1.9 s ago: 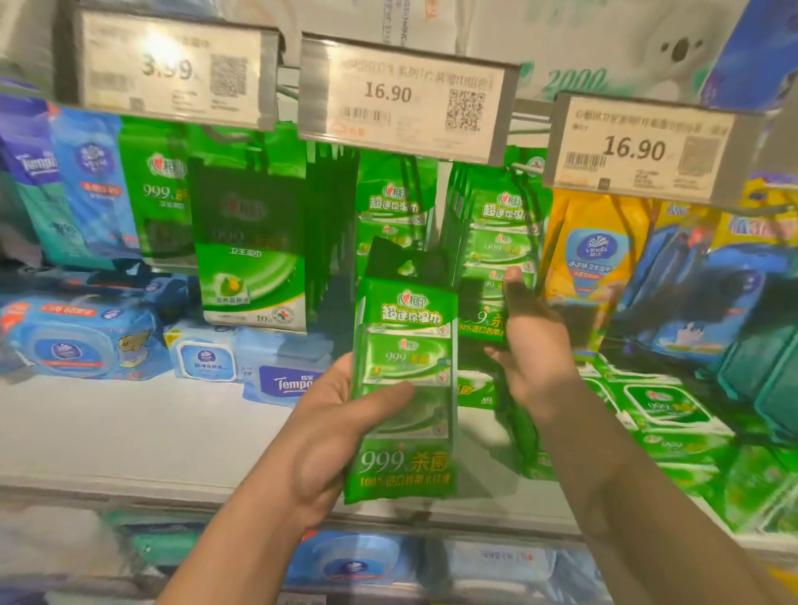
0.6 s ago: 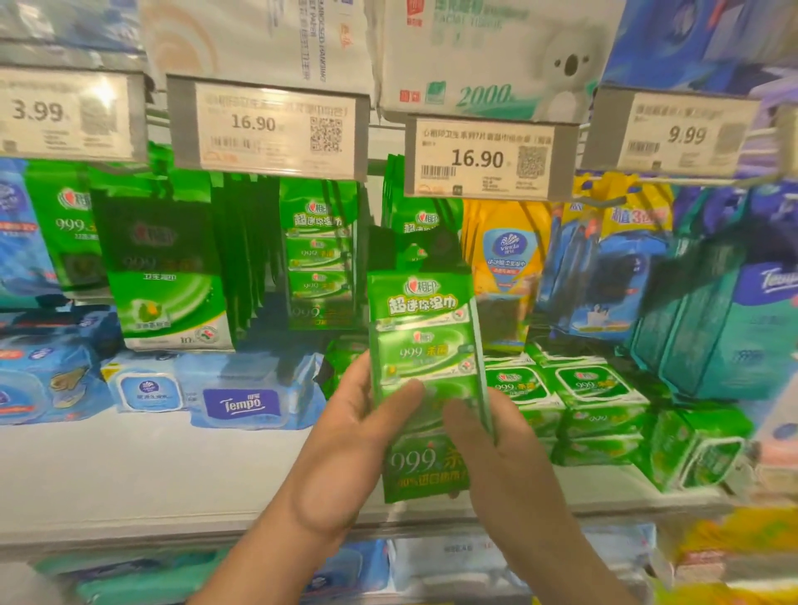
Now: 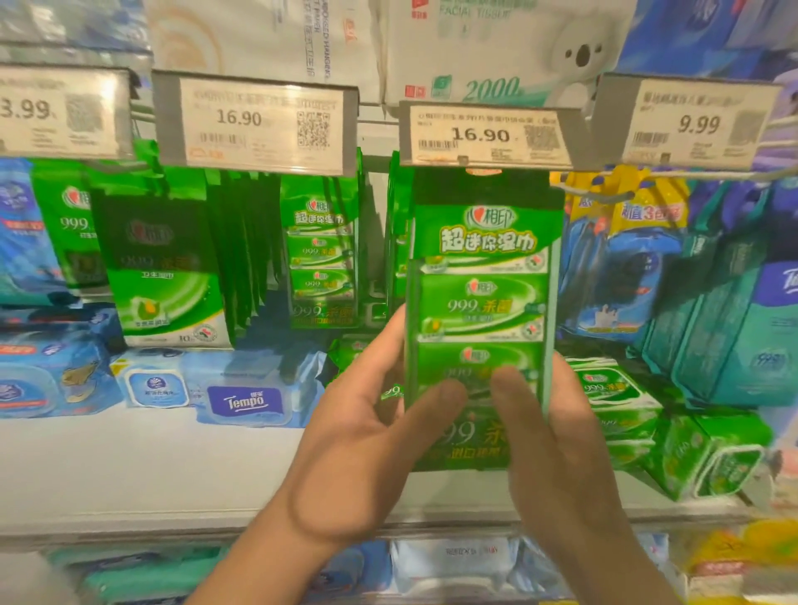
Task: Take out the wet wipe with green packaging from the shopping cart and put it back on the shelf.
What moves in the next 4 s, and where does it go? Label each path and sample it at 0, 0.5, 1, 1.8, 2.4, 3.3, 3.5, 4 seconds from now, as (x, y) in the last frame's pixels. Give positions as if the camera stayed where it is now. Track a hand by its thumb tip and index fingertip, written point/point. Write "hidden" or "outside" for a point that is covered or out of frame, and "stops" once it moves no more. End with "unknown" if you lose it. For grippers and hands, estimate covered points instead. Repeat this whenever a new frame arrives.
green mini wet wipes multipack: (480, 318) (461, 325) (449, 292) (432, 272) (432, 272) hidden hidden hidden
left hand: (469, 379)/(462, 303) (453, 383)/(442, 322) (423, 351)/(436, 338) (409, 364)/(385, 343) (319, 504)/(279, 456) unknown
right hand: (503, 374)/(485, 341) (472, 381)/(462, 358) (448, 336)/(443, 342) (458, 347)/(452, 352) (367, 490)/(373, 463) unknown

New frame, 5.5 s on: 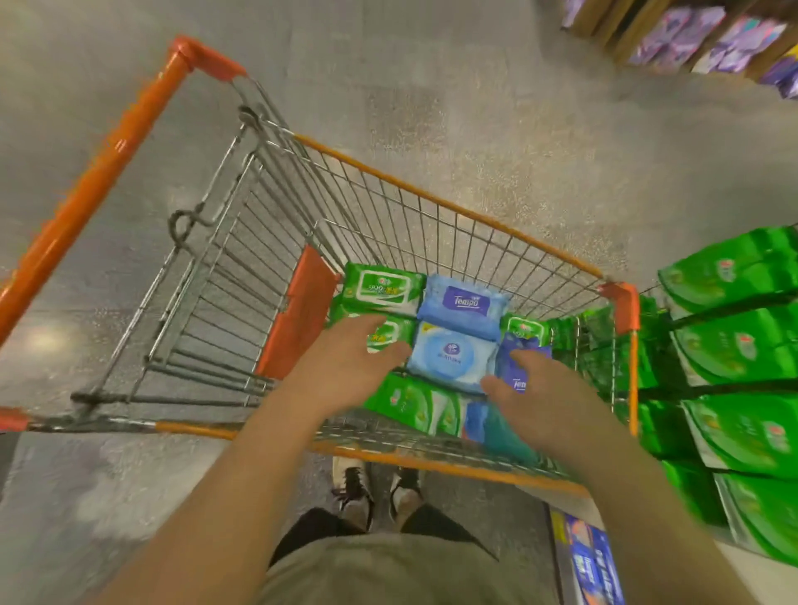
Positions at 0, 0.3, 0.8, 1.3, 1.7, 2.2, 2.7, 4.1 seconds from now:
small green wet wipe pouch: (411, 402) (411, 402) (410, 404) (419, 412) (419, 416) (418, 424) (421, 430) (466, 327)
left hand: (408, 341)/(384, 311) (398, 360)/(387, 365) (408, 389)/(366, 376) (424, 411)/(413, 410) (411, 413)/(403, 416) (409, 428)/(401, 422) (405, 421)/(398, 419) (488, 305)/(454, 310)
right hand: (484, 375)/(500, 364) (455, 383)/(474, 403) (437, 407)/(443, 399) (421, 420)/(431, 400) (421, 428)/(417, 404) (422, 433)/(425, 419) (420, 430)/(425, 423) (474, 329)/(455, 322)

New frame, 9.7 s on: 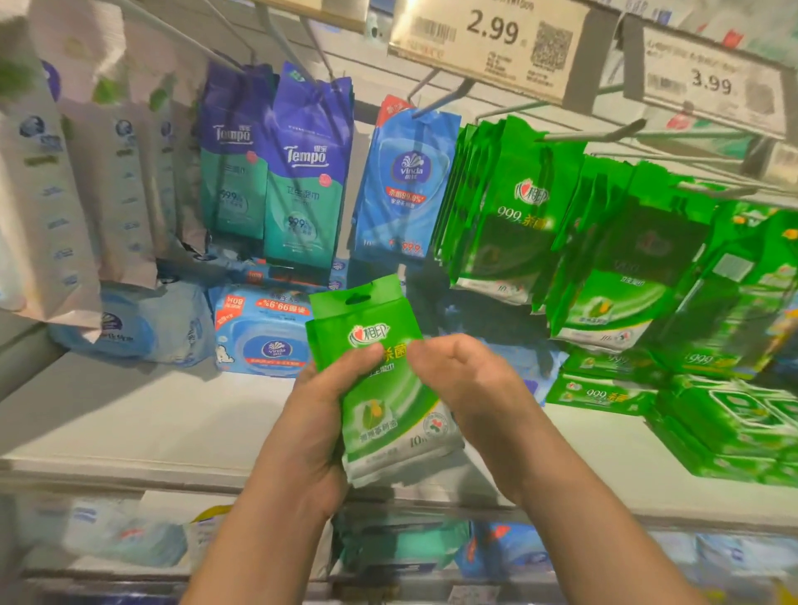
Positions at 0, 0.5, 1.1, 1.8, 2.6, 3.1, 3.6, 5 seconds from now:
small green wet wipe pouch: (378, 374) (445, 353) (666, 216) (555, 215) (543, 204) (543, 204) (543, 204) hidden
small green wet wipe pouch: hidden (359, 380) (402, 380) (390, 379) (389, 373) (476, 320) (594, 241) (543, 226)
small green wet wipe pouch: hidden hidden hidden hidden hidden (363, 364) (377, 367) (383, 360)
left hand: (411, 356)/(396, 339) (375, 328)/(403, 330) (383, 334)/(400, 342) (365, 353)/(379, 357) (394, 349)/(383, 333) (373, 342)/(368, 324) (369, 356)/(370, 342) (394, 353)/(394, 324)
right hand: (394, 345)/(402, 357) (455, 338)/(444, 339) (653, 233)/(638, 236) (541, 250)/(521, 278) (394, 358)/(409, 359) (512, 309)/(509, 307) (642, 247)/(620, 255) (404, 346)/(419, 365)

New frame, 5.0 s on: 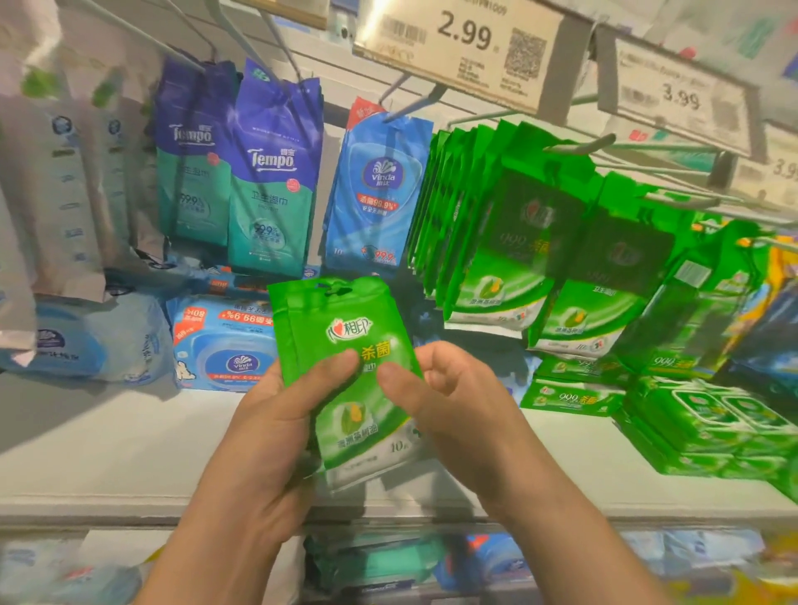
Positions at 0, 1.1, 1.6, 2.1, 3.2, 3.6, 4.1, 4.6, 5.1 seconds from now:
small green wet wipe pouch: (355, 377) (533, 251) (544, 240) (544, 240) (544, 240) (544, 240) (544, 240) hidden hidden
small green wet wipe pouch: hidden (363, 376) (436, 349) (597, 375) (604, 282) (596, 268) (596, 268) hidden hidden
left hand: (366, 371)/(367, 338) (377, 347)/(374, 337) (511, 395)/(460, 324) (653, 394)/(635, 346) (603, 327)/(572, 375) (585, 440)/(516, 421) outside/(306, 592) unknown
right hand: (377, 364)/(393, 380) (559, 269)/(549, 307) (535, 330)/(497, 381) (683, 397)/(614, 439) (662, 302)/(627, 368) (563, 439)/(559, 440) outside/(446, 550) unknown

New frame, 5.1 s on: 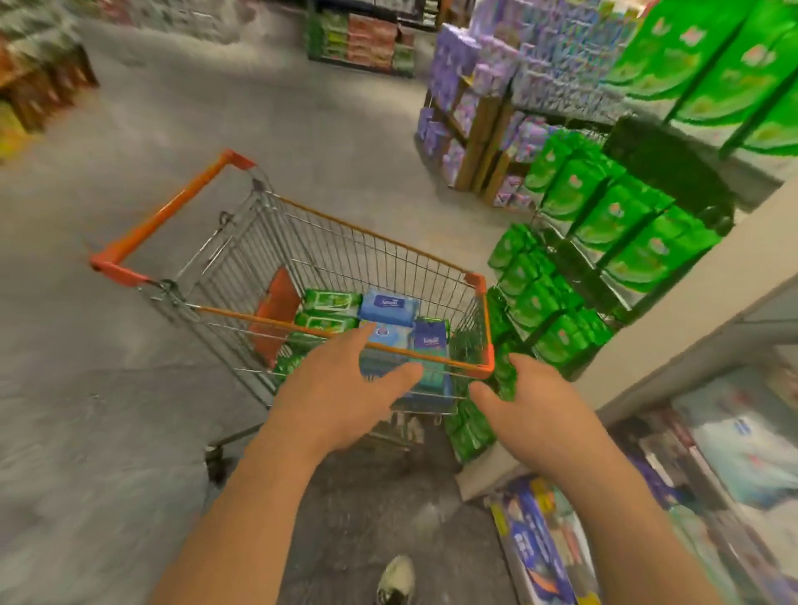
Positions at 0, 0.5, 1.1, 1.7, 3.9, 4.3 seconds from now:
large green lidded wet wipe pack: (330, 302) (330, 302) (330, 302) (330, 302) (323, 290) (358, 261)
large green lidded wet wipe pack: (322, 327) (322, 327) (322, 327) (322, 327) (341, 313) (374, 287)
left hand: (420, 358)/(373, 312) (356, 268)/(336, 259) (335, 227)/(320, 233) (326, 303)/(322, 320) (297, 287)/(320, 275) (329, 245)/(360, 255)
right hand: (462, 373)/(500, 360) (398, 294)/(416, 291) (365, 253)/(382, 252) (341, 289)/(349, 283) (317, 280)/(315, 291) (359, 247)/(352, 256)

